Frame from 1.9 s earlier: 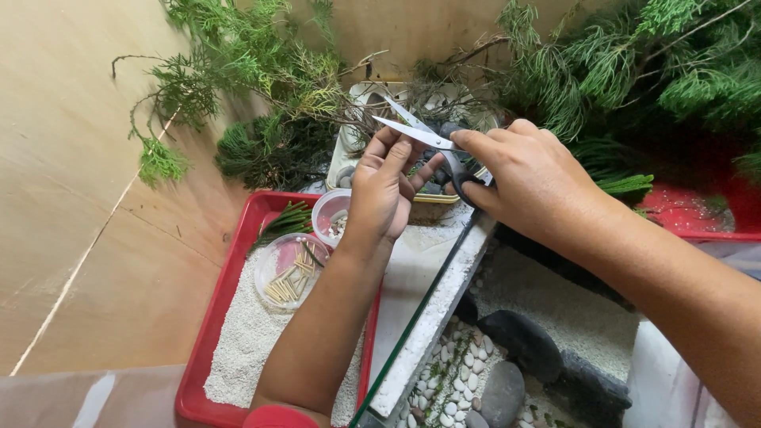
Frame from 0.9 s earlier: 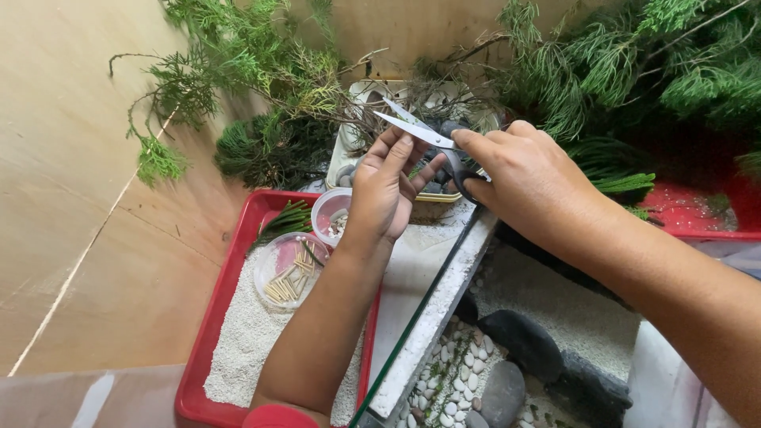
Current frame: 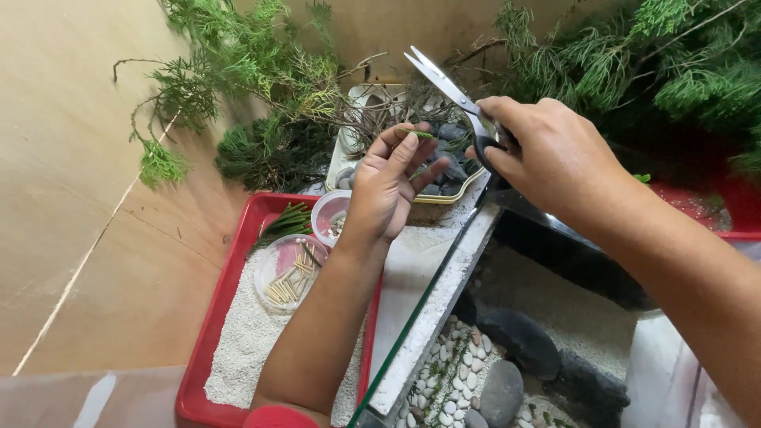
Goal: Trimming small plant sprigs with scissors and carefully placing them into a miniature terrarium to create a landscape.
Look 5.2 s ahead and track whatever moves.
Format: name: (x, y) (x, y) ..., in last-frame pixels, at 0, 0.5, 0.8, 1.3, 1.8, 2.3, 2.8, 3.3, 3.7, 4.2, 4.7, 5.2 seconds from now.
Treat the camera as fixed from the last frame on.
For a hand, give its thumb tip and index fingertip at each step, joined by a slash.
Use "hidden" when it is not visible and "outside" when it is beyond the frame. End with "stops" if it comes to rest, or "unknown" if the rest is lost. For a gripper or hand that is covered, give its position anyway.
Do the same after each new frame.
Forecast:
black-handled scissors: (468, 106) (469, 114) (464, 113) (502, 73) (481, 92) (493, 84) (335, 191) (334, 203) (347, 204) stops
small bright green sprig: (421, 134) (423, 139) (411, 141) (394, 140) (254, 110) hidden hidden hidden (303, 239) (300, 248) (430, 323) (357, 309)
left hand: (413, 142)/(411, 133) (414, 141)/(414, 132) (399, 135)/(406, 131) (380, 127)/(387, 127) (236, 108)/(250, 103) (265, 221)/(283, 218) (277, 242)/(273, 229) (279, 239)/(282, 232) (297, 238)/(293, 230) (279, 258)/(284, 250) (411, 339)/(407, 324) (334, 315)/(329, 302)
right hand: (480, 151)/(477, 110) (484, 153)/(485, 115) (494, 152)/(482, 105) (535, 123)/(528, 68) (524, 129)/(504, 86) (521, 129)/(521, 90) (378, 201)/(376, 196) (369, 207)/(369, 201) (389, 196)/(394, 191) (473, 246)/(452, 229) outside/(760, 305) (671, 411)/(642, 371)

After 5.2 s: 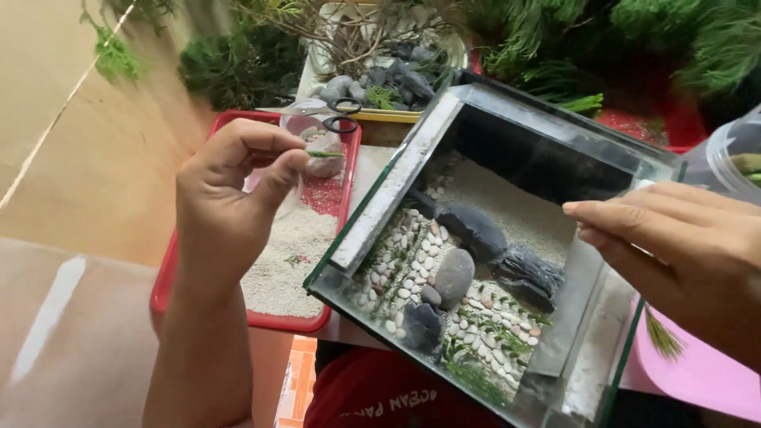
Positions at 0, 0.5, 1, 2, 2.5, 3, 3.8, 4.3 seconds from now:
long metal tweezers: outside outside outside outside (743, 60) outside (550, 157) (546, 159)
small bright green sprig: (323, 155) (250, 161) (225, 178) (367, 164) (415, 161) (434, 148) hidden hidden
left hand: (301, 155)/(297, 149) (232, 164)/(229, 159) (196, 170)/(213, 184) (349, 164)/(345, 159) (404, 162)/(394, 159) (429, 147)/(429, 138) (463, 152)/(452, 157) (458, 149)/(453, 161)
right hand: (588, 232)/(569, 206) (452, 172)/(441, 150) (462, 163)/(458, 158) outside unknown

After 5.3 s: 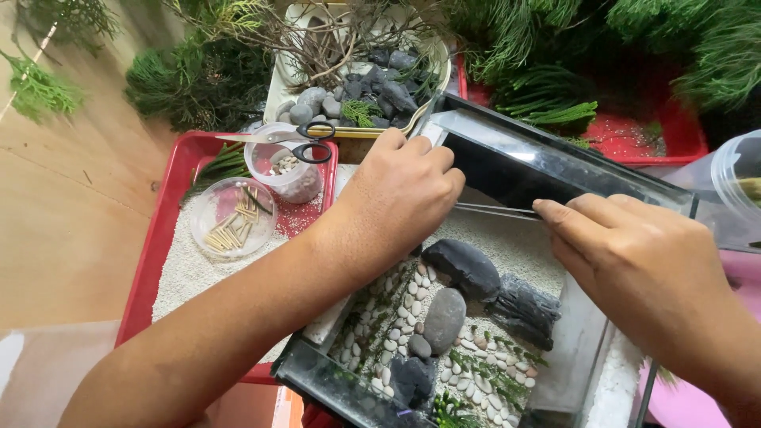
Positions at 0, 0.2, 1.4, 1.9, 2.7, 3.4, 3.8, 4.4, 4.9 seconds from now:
long metal tweezers: (523, 213) (525, 213) (552, 208) (543, 209) (537, 209) (531, 209) (502, 212) (497, 228) (493, 229)
left hand: (447, 187)/(438, 197) (465, 191)/(440, 190) (462, 192)/(457, 184) (460, 196)/(456, 186) (462, 196)/(456, 187) (462, 173)/(464, 136) (436, 144)/(444, 101) (444, 154)/(453, 107) (446, 160)/(452, 113)
right hand: (559, 230)/(545, 208) (560, 231)/(545, 208) (578, 224)/(566, 202) (565, 227)/(552, 207) (563, 226)/(548, 206) (557, 229)/(550, 215) (537, 234)/(542, 232) (543, 252)/(531, 249) (543, 252)/(527, 250)

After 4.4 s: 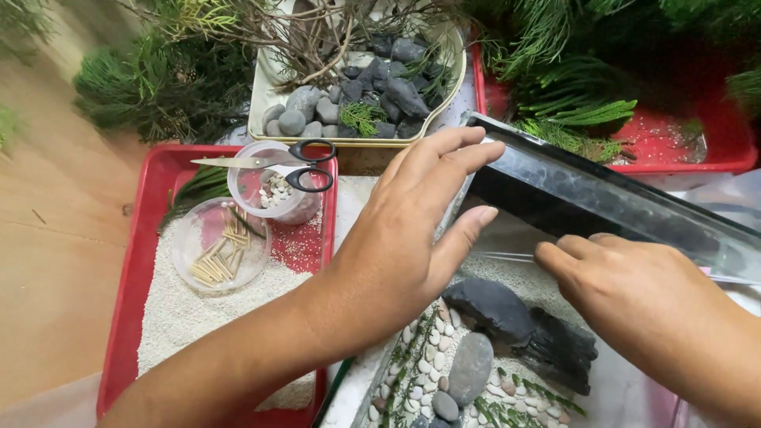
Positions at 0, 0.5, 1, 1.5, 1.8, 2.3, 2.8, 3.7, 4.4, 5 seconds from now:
long metal tweezers: (527, 258) (523, 258) (518, 259) (576, 262) (536, 258) (558, 262) (562, 265) (560, 266) (552, 265) (553, 265)
left hand: (489, 211)/(500, 150) (491, 217)/(499, 157) (490, 219)/(503, 162) (521, 258)/(515, 270) (503, 244)/(495, 252) (507, 239)/(498, 250) (511, 244)/(502, 254) (494, 299)/(499, 258) (497, 276)/(497, 250) (496, 274)/(493, 247)
right hand: (582, 288)/(568, 284) (581, 287)/(563, 285) (581, 286)/(552, 279) (592, 286)/(565, 285) (602, 291)/(576, 288) (585, 289)/(558, 286) (582, 292)/(555, 286) (572, 291)/(538, 276) (564, 290)/(539, 277) (567, 288)/(538, 278)

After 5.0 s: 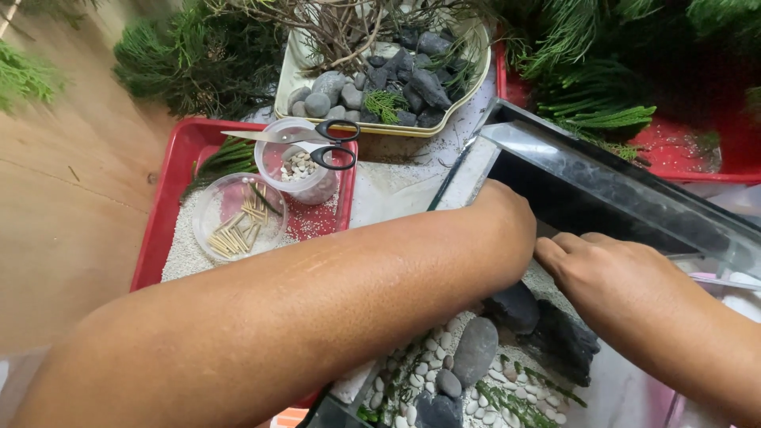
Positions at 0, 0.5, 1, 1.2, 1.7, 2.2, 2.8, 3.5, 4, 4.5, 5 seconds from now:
long metal tweezers: (565, 256) (565, 257) (543, 250) (542, 254) (555, 251) (578, 257) (580, 262) (602, 277) (611, 272) (619, 278) (620, 276)
left hand: (508, 262)/(506, 237) (505, 259)/(503, 236) (506, 261)/(505, 239) (506, 263)/(505, 238) (505, 249)/(503, 228) (492, 259)/(499, 233) (509, 273)/(510, 286) (487, 327)/(493, 312) (474, 326)/(488, 307) (434, 302)/(448, 268) (217, 246)/(243, 207)
right hand: (577, 279)/(549, 268) (583, 279)/(554, 273) (575, 274)/(577, 277) (578, 279)/(568, 278) (617, 292)/(595, 283) (646, 299)/(626, 299) (647, 295)/(627, 297) (651, 309)/(631, 283) (641, 306)/(637, 271) (638, 307)/(642, 272) (639, 304)/(644, 309)

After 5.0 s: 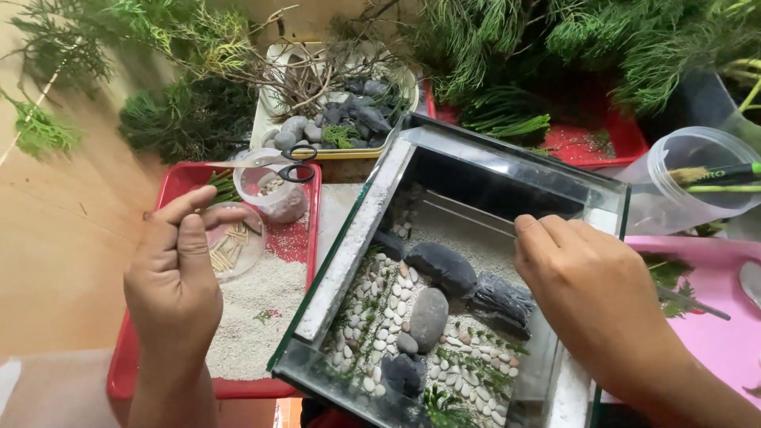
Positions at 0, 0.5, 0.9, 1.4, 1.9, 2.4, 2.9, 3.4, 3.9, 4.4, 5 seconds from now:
small dark green sprig: (244, 223) (244, 223) (244, 223) (244, 223) (244, 223) (244, 223) (244, 223) (230, 221) (206, 218) (284, 159) (297, 165)
left hand: (192, 217)/(212, 195) (222, 237)/(229, 206) (248, 236)/(244, 201) (217, 240)/(210, 211) (199, 251)/(196, 232) (215, 240)/(214, 225) (219, 219)/(217, 218) (249, 240)/(256, 229) (210, 225)/(209, 207) (266, 163)/(268, 155) (281, 175)/(281, 167)
right hand: (524, 246)/(529, 250) (524, 244)/(534, 256) (522, 247)/(532, 255) (525, 249)/(527, 240) (529, 249)/(522, 227) (525, 247)/(521, 226) (528, 251)/(519, 220) (524, 250)/(518, 225) (517, 251)/(513, 223) stops

